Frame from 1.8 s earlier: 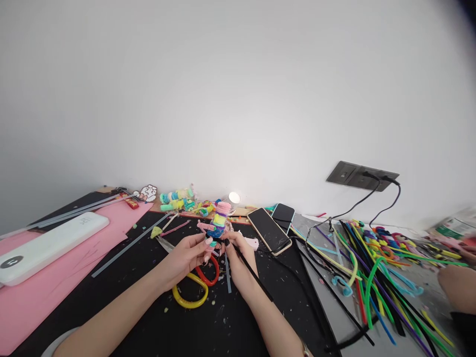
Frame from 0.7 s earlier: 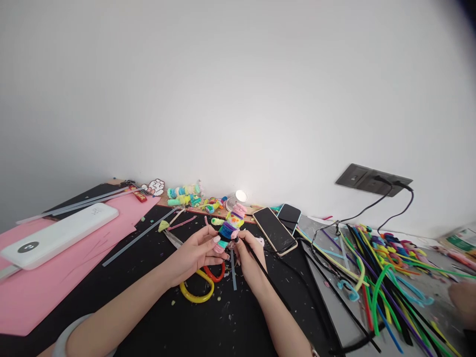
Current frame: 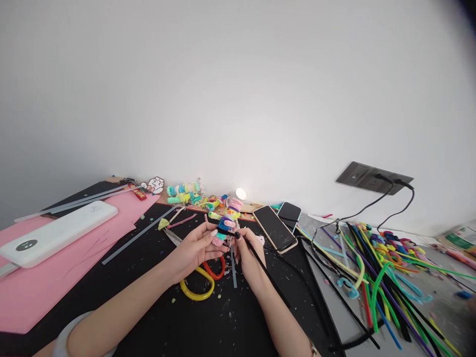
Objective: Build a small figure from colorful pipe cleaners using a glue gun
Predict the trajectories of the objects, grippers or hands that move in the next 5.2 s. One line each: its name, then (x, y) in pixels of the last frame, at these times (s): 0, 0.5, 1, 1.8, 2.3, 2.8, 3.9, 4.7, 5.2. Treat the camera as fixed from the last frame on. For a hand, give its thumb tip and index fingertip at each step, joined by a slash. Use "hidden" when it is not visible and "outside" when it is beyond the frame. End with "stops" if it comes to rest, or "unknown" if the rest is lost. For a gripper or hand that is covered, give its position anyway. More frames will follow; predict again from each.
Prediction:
long black pipe cleaner: (260, 265) (261, 264) (252, 255) (254, 265) (252, 256) (254, 257) (258, 254) (258, 267) (261, 223)
left hand: (220, 231)/(218, 231) (222, 234)/(217, 233) (221, 232)/(221, 228) (223, 236)/(223, 226) (222, 235)/(223, 227) (223, 235)/(224, 229) (225, 241)/(227, 228) (222, 239)/(226, 230) (224, 241)/(228, 235)

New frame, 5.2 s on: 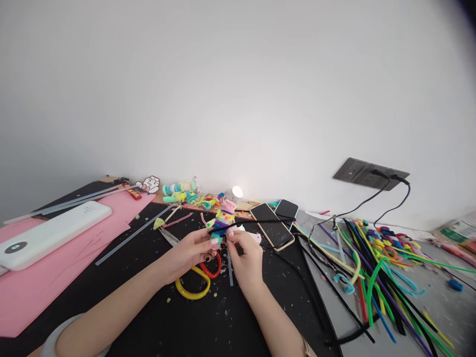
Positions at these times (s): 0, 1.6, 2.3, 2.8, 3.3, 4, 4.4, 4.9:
colorful pipe cleaner figure: (223, 222) (223, 226) (214, 216) (217, 215) (216, 214) (208, 212) (210, 215) (212, 215)
long black pipe cleaner: (257, 221) (247, 268) (242, 273) (244, 270) (244, 271) (243, 269) (247, 274) (255, 262)
left hand: (219, 240)/(224, 233) (216, 242)/(214, 232) (216, 235)/(214, 222) (215, 234)/(215, 233) (213, 233)/(214, 230) (211, 229)/(212, 223) (214, 233)/(213, 222) (213, 230)/(213, 229)
right hand: (231, 238)/(223, 242) (224, 242)/(230, 254) (220, 246)/(219, 263) (230, 241)/(223, 250) (226, 244)/(220, 251) (227, 243)/(223, 255) (220, 248)/(218, 260) (238, 231)/(233, 245)

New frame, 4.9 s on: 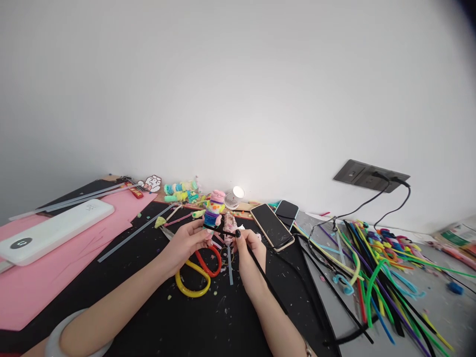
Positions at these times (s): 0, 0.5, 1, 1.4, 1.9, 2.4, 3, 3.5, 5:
colorful pipe cleaner figure: (213, 214) (216, 213) (215, 212) (225, 223) (226, 227) (225, 224) (223, 222) (226, 220) (186, 211)
long black pipe cleaner: (255, 261) (253, 254) (255, 257) (265, 243) (268, 242) (268, 249) (269, 252) (265, 246) (269, 241)
left hand: (214, 228)/(214, 228) (214, 230)/(213, 231) (211, 226)/(214, 226) (221, 238)/(223, 239) (221, 239)/(226, 242) (221, 239)/(223, 243) (219, 237)/(222, 233) (219, 237)/(220, 231) (182, 218)/(180, 220)
right hand: (239, 230)/(234, 244) (238, 230)/(236, 244) (236, 231)/(234, 245) (226, 238)/(226, 248) (227, 238)/(226, 248) (227, 238)/(224, 247) (227, 236)/(223, 239) (225, 237)/(224, 241) (229, 236)/(229, 239)

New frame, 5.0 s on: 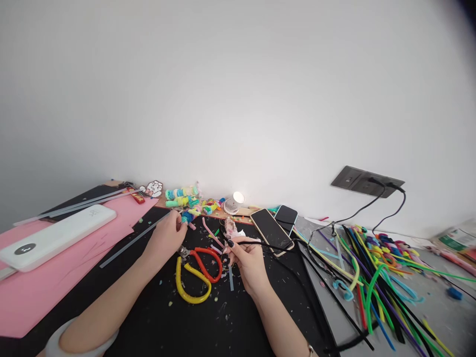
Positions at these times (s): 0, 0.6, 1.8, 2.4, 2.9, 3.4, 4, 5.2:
long black pipe cleaner: (269, 246) (266, 250) (212, 190) (190, 176) (205, 183) (220, 194) (222, 202) (234, 215)
scissors with red and yellow handles: (195, 269) (195, 269) (193, 269) (220, 249) (225, 254) (221, 259) (222, 259) (224, 256)
left hand: (183, 223)/(181, 225) (205, 232)/(212, 226) (193, 218)/(197, 219) (180, 208)/(182, 211) (190, 214)/(191, 216) (198, 220)/(200, 224) (203, 223)/(197, 235) (181, 211)/(182, 213)
right hand: (230, 241)/(229, 244) (233, 242)/(230, 244) (197, 281)/(197, 261) (226, 257)/(231, 256) (222, 257)/(228, 258) (219, 261)/(225, 261) (222, 262)/(228, 266) (223, 259)/(227, 264)

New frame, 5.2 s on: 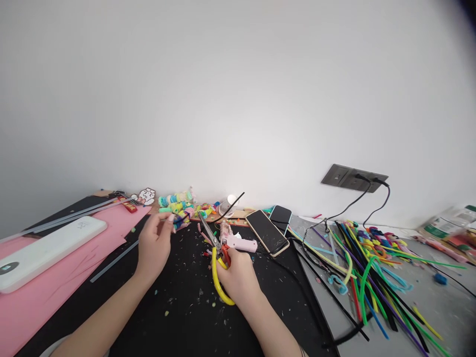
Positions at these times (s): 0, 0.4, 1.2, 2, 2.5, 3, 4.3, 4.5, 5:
colorful pipe cleaner figure: (181, 219) (181, 219) (181, 219) (170, 211) (161, 196) (174, 197) (190, 209) (180, 206) (192, 211)
short black pipe cleaner piece: (176, 216) (175, 211) (197, 228) (214, 260) (210, 279) (199, 286) (194, 283) (194, 273) (194, 273)
scissors with red and yellow handles: (219, 260) (200, 270) (194, 272) (194, 272) (193, 273) (139, 269) stops
left hand: (174, 217)/(175, 219) (164, 216)/(165, 214) (192, 222)/(194, 224) (171, 217)/(169, 218) (162, 208)/(161, 206) (172, 211)/(173, 212) (179, 219)/(177, 222) (173, 216)/(173, 217) (193, 227)/(191, 222)
right hand: (219, 263)/(223, 268) (203, 282)/(206, 266) (235, 239)/(227, 255) (217, 251)/(214, 258) (205, 280)/(210, 281) (199, 281)/(192, 277) (189, 273)/(192, 262) (220, 253)/(216, 239) (239, 245)/(235, 242)

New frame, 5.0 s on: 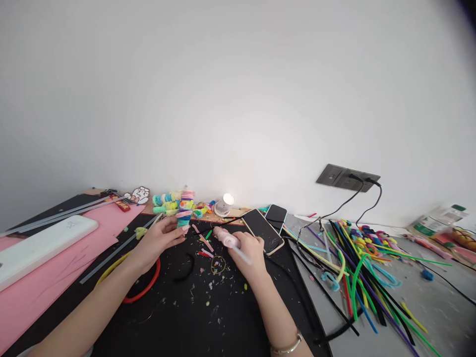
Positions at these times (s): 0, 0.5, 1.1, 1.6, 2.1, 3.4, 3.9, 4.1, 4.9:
colorful pipe cleaner figure: (185, 209) (182, 208) (180, 209) (174, 208) (191, 216) (197, 215) (198, 215) (198, 215) (176, 203)
left hand: (187, 226)/(185, 221) (189, 224)/(186, 219) (189, 220)/(188, 223) (188, 222)/(183, 222) (201, 239)/(197, 231) (200, 237)/(199, 229) (200, 235)/(201, 227) (200, 235)/(201, 227) (187, 221)/(182, 215)
right hand: (234, 244)/(231, 241) (233, 244)/(230, 249) (228, 247)/(224, 249) (227, 247)/(223, 246) (216, 251)/(213, 233) (219, 246)/(216, 231) (221, 245)/(218, 231) (221, 244)/(218, 230) (222, 249)/(220, 235)

